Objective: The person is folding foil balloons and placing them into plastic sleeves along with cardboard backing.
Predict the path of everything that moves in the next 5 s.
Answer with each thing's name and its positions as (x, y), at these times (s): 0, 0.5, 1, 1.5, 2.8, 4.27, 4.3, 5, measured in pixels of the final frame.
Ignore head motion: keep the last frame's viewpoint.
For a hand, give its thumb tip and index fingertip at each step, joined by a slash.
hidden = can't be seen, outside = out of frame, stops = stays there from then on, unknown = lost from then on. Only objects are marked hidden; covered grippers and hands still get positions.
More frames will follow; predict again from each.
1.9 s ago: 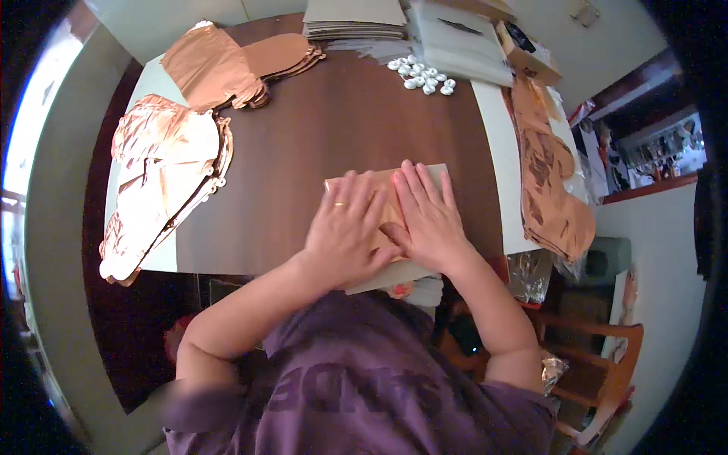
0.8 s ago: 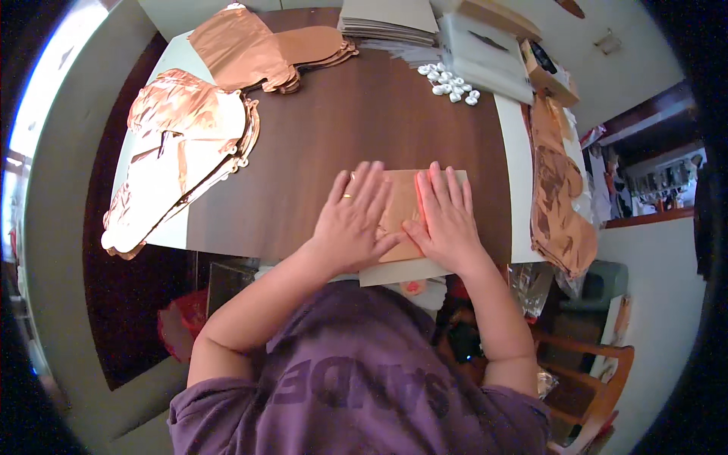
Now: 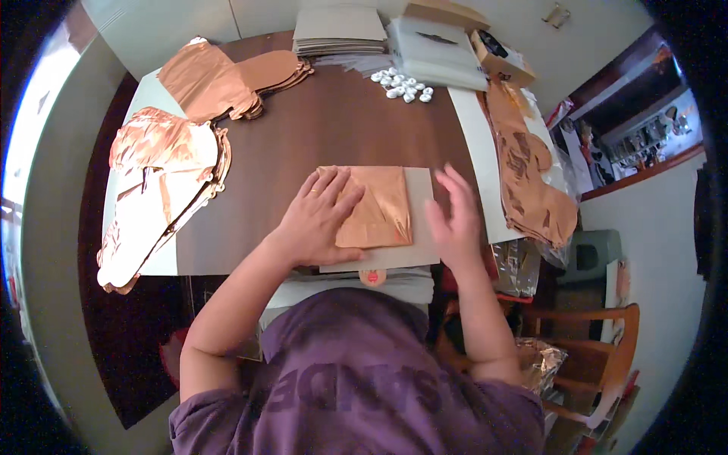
folded rose-gold foil balloon: (369, 207) (370, 223) (368, 224) (369, 226) (355, 212) (361, 200) (362, 200) (359, 207)
grey cardboard backing: (416, 227) (420, 243) (425, 248) (443, 142) (356, 247) stops
small white ribbon roll: hidden hidden hidden hidden hidden (433, 236) (426, 251) hidden
left hand: (363, 251)/(359, 184) (337, 273)/(359, 218) (331, 271)/(352, 235) (340, 268)/(350, 237) (326, 257)/(328, 215) (317, 229)/(330, 204) (317, 227)/(331, 202) (321, 205)/(333, 182)
right hand: (423, 209)/(439, 179) (430, 262)/(422, 255) (465, 268)/(458, 256) (473, 185)/(473, 185) (365, 195)/(358, 165) (437, 239)/(440, 235) (430, 248)/(433, 242) (385, 238)/(387, 225)

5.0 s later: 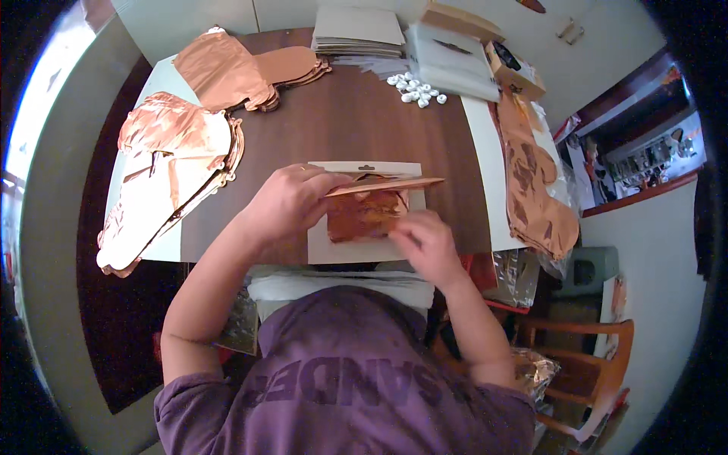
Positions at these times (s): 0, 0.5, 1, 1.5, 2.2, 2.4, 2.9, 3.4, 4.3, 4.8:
folded rose-gold foil balloon: (369, 206) (375, 197) (364, 209) (364, 210) (384, 241) (393, 245) (430, 227) (439, 225) (455, 232) (388, 278)
grey cardboard backing: (364, 245) (364, 245) (364, 245) (364, 245) (386, 237) (396, 238) (440, 215) (452, 208) (469, 221) (390, 283)
clear plastic sleeve: hidden hidden hidden hidden hidden hidden hidden (455, 66) (425, 95) (361, 177)
left hand: (331, 201)/(345, 179) (337, 228)/(352, 210) (359, 261)/(353, 180) (360, 246)/(353, 170) (371, 262)/(371, 198) (379, 269)/(372, 205) (443, 63)/(440, 58) (447, 66)/(441, 63) (421, 89)/(416, 83) (349, 188)/(344, 182)
right hand: (392, 239)/(394, 225) (429, 204)/(435, 178) (378, 201)/(389, 162) (375, 213)/(394, 167) (407, 286)/(395, 283) (398, 278)/(392, 273) (446, 250)/(450, 235) (457, 246)/(453, 239) (489, 260)/(483, 239) (421, 287)/(415, 263)

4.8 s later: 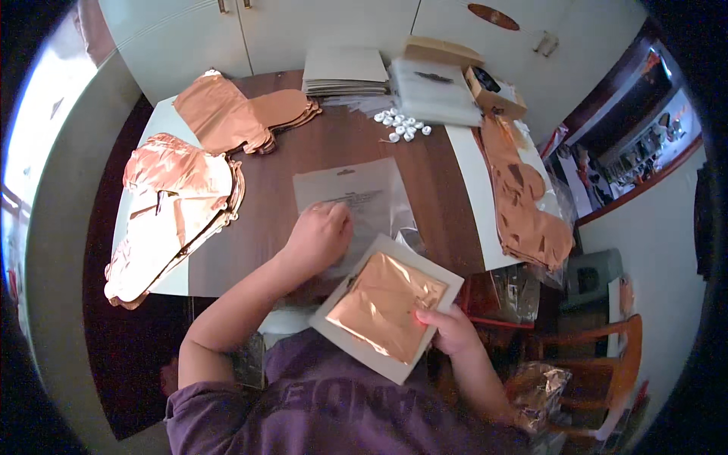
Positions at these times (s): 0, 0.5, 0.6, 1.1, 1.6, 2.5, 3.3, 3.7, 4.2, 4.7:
folded rose-gold foil balloon: (387, 306) (395, 292) (394, 292) (394, 287) (384, 282) (357, 306) (359, 325) (363, 331) (362, 286) (359, 272)
grey cardboard backing: (387, 309) (391, 297) (392, 296) (392, 289) (387, 283) (354, 305) (353, 326) (356, 321) (352, 285) (351, 279)
clear plastic sleeve: (355, 214) (361, 219) (362, 218) (359, 216) (343, 212) (337, 236) (353, 283) (359, 301) (355, 278) (353, 275)
left hand: (345, 224)/(340, 220) (342, 254)/(345, 238) (341, 254)/(340, 241) (343, 268)/(339, 258) (335, 280)/(339, 273) (315, 294)/(316, 273) (305, 303)/(319, 305) (305, 332)/(314, 321) (330, 342)/(307, 300) (326, 325)/(295, 279)
right hand: (419, 313)/(412, 290) (427, 304)/(417, 278) (425, 303)/(417, 278) (409, 313)/(413, 301) (399, 308)/(398, 299) (386, 348)/(374, 337) (419, 273)/(399, 275) (425, 303)/(413, 305) (403, 317)/(412, 281) (397, 310)/(417, 275)

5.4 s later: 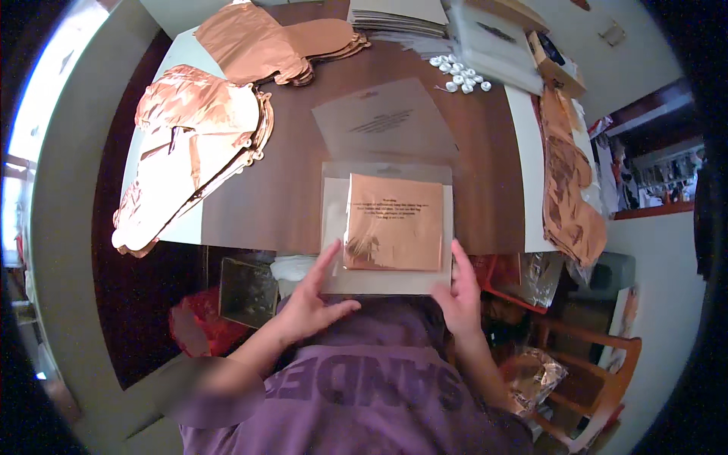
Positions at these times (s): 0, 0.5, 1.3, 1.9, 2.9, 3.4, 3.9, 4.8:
folded rose-gold foil balloon: (394, 223) (392, 207) (397, 197) (398, 192) (392, 193) (356, 219) (385, 185) (392, 185)
grey cardboard backing: (387, 235) (385, 217) (390, 207) (391, 198) (386, 196) (352, 223) (382, 189) (387, 189)
clear plastic sleeve: (387, 227) (385, 215) (390, 207) (391, 200) (386, 197) (352, 226) (382, 190) (387, 190)
clear plastic sleeve: (382, 123) (382, 123) (382, 123) (382, 123) (382, 123) (364, 123) (492, 48) (495, 43)
left hand: (352, 295)/(337, 240) (353, 277)/(331, 231) (371, 263)/(385, 216) (373, 255)/(390, 215) (356, 264)/(355, 202) (343, 277)/(362, 248) (377, 255)/(392, 216) (384, 251)/(398, 215)
right hand: (432, 280)/(453, 242) (435, 274)/(450, 246) (396, 270)/(384, 273) (416, 291)/(418, 297) (423, 260)/(428, 213) (414, 148)/(435, 138) (523, 56)/(526, 64) (422, 49)/(422, 49)

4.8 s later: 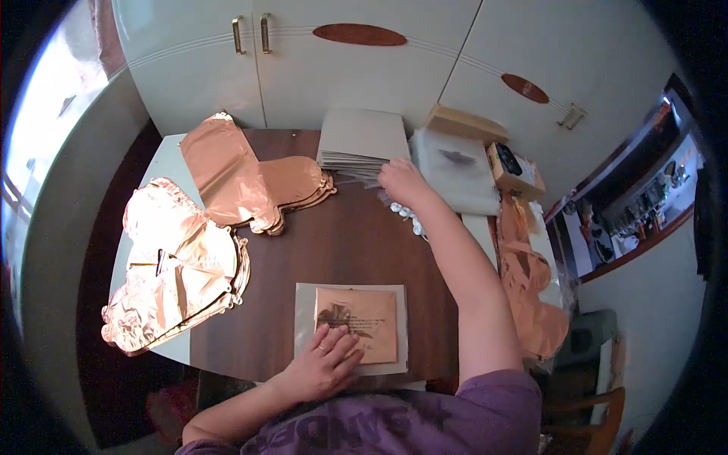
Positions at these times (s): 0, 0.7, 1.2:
clear plastic straw: (366, 180) (372, 388) (398, 377)
right hand: (387, 182)/(387, 181) (393, 402)/(392, 396) (400, 368)/(412, 354)

